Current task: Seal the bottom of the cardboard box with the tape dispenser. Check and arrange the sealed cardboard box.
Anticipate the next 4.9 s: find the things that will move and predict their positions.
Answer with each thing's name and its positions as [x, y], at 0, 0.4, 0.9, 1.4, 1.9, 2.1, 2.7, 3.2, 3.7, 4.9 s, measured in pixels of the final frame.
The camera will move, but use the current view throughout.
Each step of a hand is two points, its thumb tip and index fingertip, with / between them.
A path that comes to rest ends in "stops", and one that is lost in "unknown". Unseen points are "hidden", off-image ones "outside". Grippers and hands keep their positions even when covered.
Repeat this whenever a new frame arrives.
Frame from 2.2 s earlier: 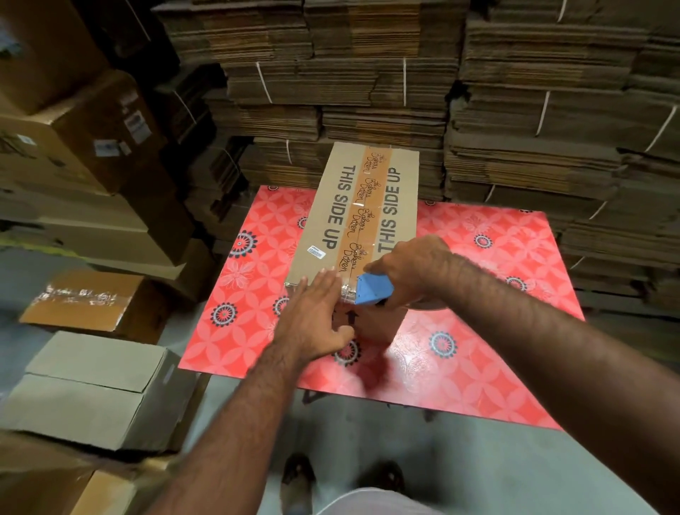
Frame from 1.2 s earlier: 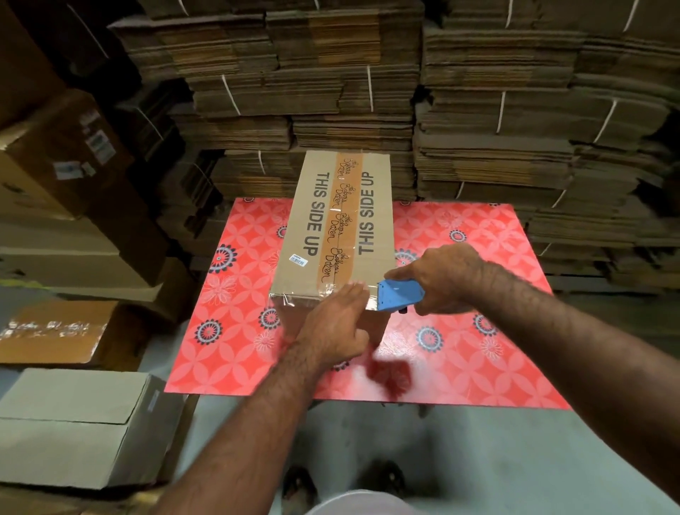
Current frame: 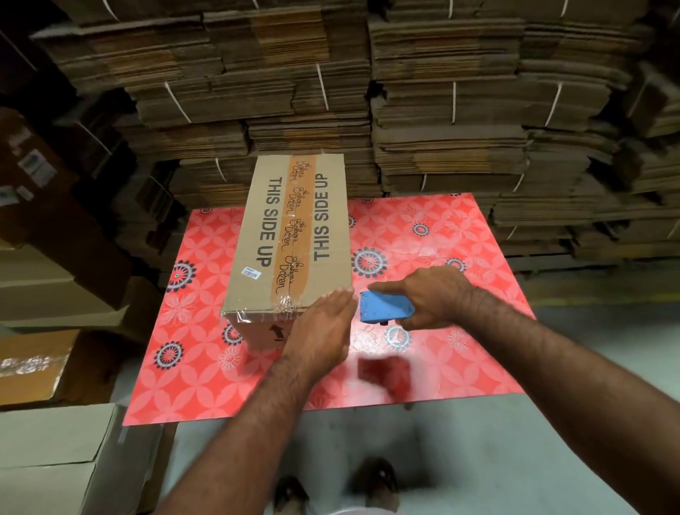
blue tape dispenser: [393, 307] [398, 310] [420, 329] [430, 314] [428, 321] stops
left hand: [338, 329]/[356, 290] [337, 329]/[355, 293] [336, 324]/[354, 300] [338, 335]/[350, 303] [309, 329]/[320, 282] [303, 326]/[318, 288] [296, 313]/[306, 297] [294, 319]/[317, 276] [298, 322]/[319, 273] [317, 271]/[329, 278]
right hand: [395, 317]/[367, 276] [401, 323]/[376, 279] [412, 342]/[403, 300] [418, 330]/[424, 296] [349, 299]/[356, 282] [337, 294]/[353, 281] [337, 297]/[344, 275] [346, 308]/[343, 280] [347, 313]/[355, 274] [347, 288]/[355, 279]

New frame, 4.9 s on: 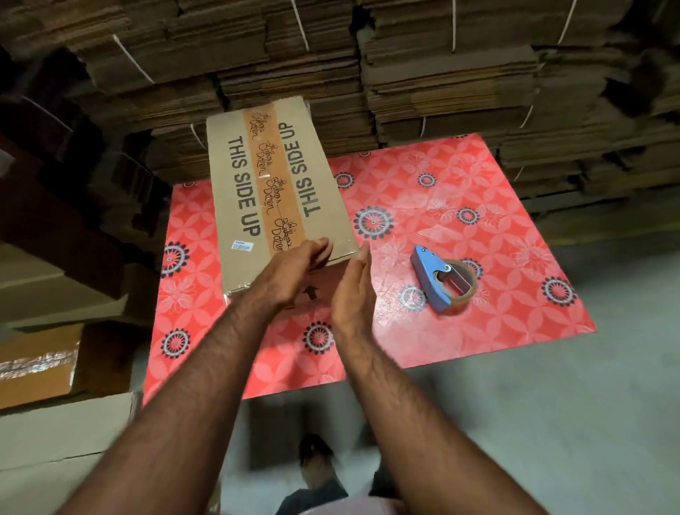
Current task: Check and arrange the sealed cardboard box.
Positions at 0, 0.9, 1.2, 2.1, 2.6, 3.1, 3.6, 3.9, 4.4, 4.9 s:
left hand: [322, 239]/[336, 246] [278, 271]/[290, 252] [273, 319]/[266, 268] [177, 279]/[213, 271] [162, 282]/[207, 271] [177, 282]/[214, 265] [220, 283]/[217, 263] [221, 294]/[231, 263] [227, 295]/[228, 265] [240, 292]/[253, 255]
right hand: [357, 255]/[364, 244] [315, 257]/[325, 239] [324, 259]/[326, 236] [260, 279]/[251, 253] [244, 289]/[250, 255] [273, 291]/[237, 248] [274, 293]/[240, 251] [252, 286]/[244, 258] [322, 272]/[317, 243] [314, 270]/[294, 243]

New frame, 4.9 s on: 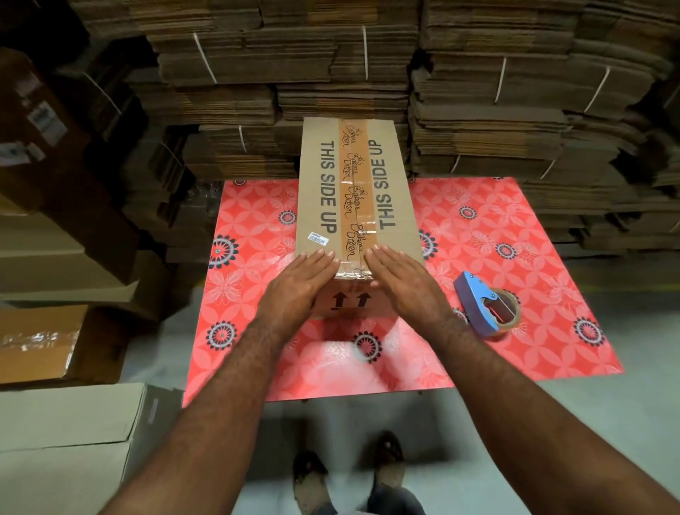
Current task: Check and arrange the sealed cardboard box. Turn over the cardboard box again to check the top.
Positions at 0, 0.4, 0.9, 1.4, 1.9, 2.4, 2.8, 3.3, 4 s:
cardboard box marked THIS SIDE UP: [356, 212] [356, 212] [356, 212] [356, 212] [356, 212] [350, 213] [352, 222] [353, 245] [372, 228]
left hand: [311, 292]/[335, 258] [325, 279]/[316, 248] [338, 267]/[300, 257] [310, 273]/[297, 255] [310, 321]/[327, 264] [300, 263]/[307, 250] [309, 242]/[296, 249] [325, 214]/[300, 224] [348, 236]/[317, 226]
right hand: [385, 280]/[372, 252] [406, 275]/[419, 251] [365, 267]/[421, 260] [403, 275]/[415, 254] [387, 301]/[375, 262] [397, 297]/[414, 271] [397, 263]/[403, 262] [403, 231]/[408, 227] [348, 179]/[351, 172]

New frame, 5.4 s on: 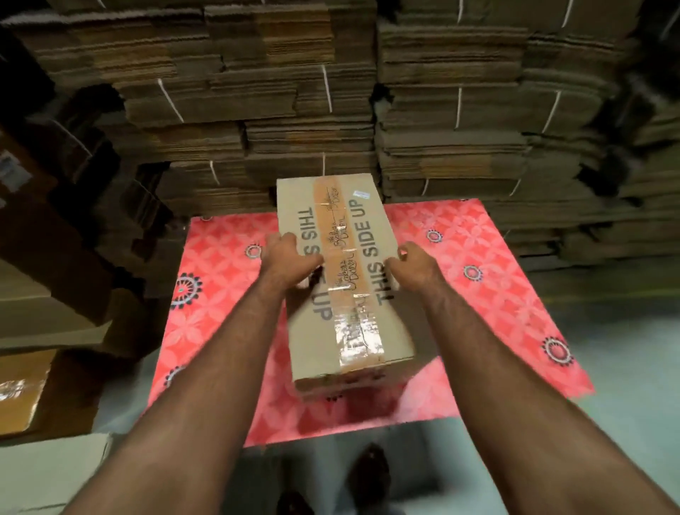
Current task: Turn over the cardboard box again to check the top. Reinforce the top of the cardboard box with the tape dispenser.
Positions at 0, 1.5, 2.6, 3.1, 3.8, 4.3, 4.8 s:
blue tape dispenser: hidden [466, 329] [362, 270] [353, 286] [421, 309] [428, 339] [408, 331]
left hand: [326, 260]/[305, 253] [359, 343]/[365, 330] [307, 221]/[320, 243] [315, 258]/[319, 257] [341, 280]/[338, 286] [297, 335]/[295, 342] [291, 335]/[289, 347]
right hand: [389, 262]/[393, 258] [456, 346]/[466, 321] [360, 295]/[383, 243] [347, 305]/[360, 247] [415, 325]/[412, 278] [424, 350]/[422, 315] [406, 339]/[392, 301]

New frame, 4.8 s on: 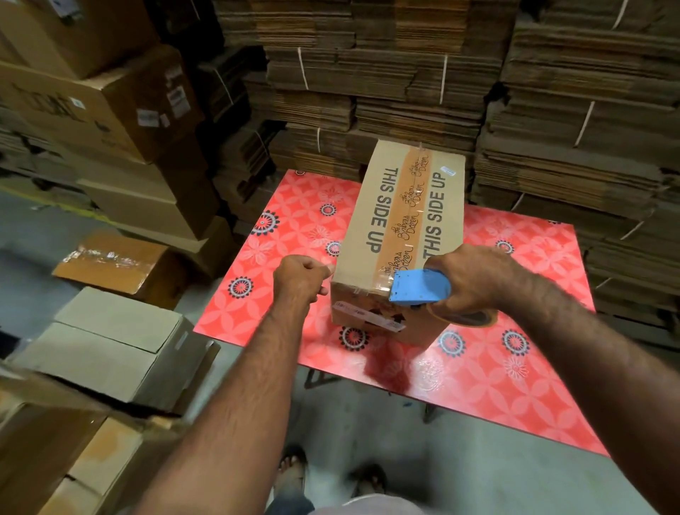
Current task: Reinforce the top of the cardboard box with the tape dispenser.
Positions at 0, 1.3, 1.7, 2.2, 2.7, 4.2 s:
blue tape dispenser: [428, 289] [409, 291] [410, 293] [454, 302] [454, 306] [506, 326]
left hand: [332, 269]/[327, 276] [339, 299]/[363, 266] [329, 304]/[354, 260] [346, 318]/[367, 272] [391, 322]/[407, 270] [411, 335]/[439, 287]
right hand: [426, 300]/[426, 267] [409, 305]/[421, 281] [410, 306]/[411, 273] [442, 312]/[423, 267] [441, 319]/[427, 272] [505, 336]/[483, 286]

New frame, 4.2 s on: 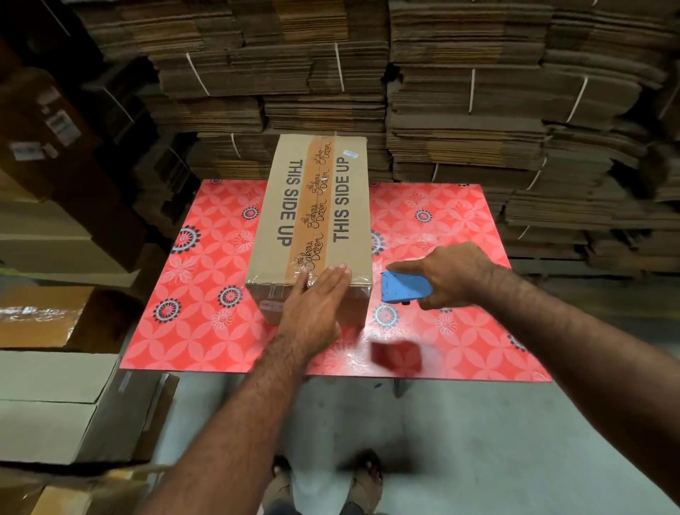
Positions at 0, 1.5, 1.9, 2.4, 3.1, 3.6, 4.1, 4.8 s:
blue tape dispenser: [412, 287] [427, 303] [423, 312] stops
left hand: [330, 317]/[347, 264] [363, 317]/[382, 281] [304, 277]/[308, 260] [282, 293]/[293, 263] [279, 279]/[305, 270] [277, 275]/[303, 275] [291, 258]/[309, 276] [286, 255]/[309, 278]
right hand: [413, 296]/[387, 255] [414, 316]/[418, 297] [323, 276]/[330, 262] [343, 294]/[331, 264] [335, 275]/[371, 279] [342, 297]/[372, 297] [322, 288]/[362, 298] [356, 267]/[374, 263]

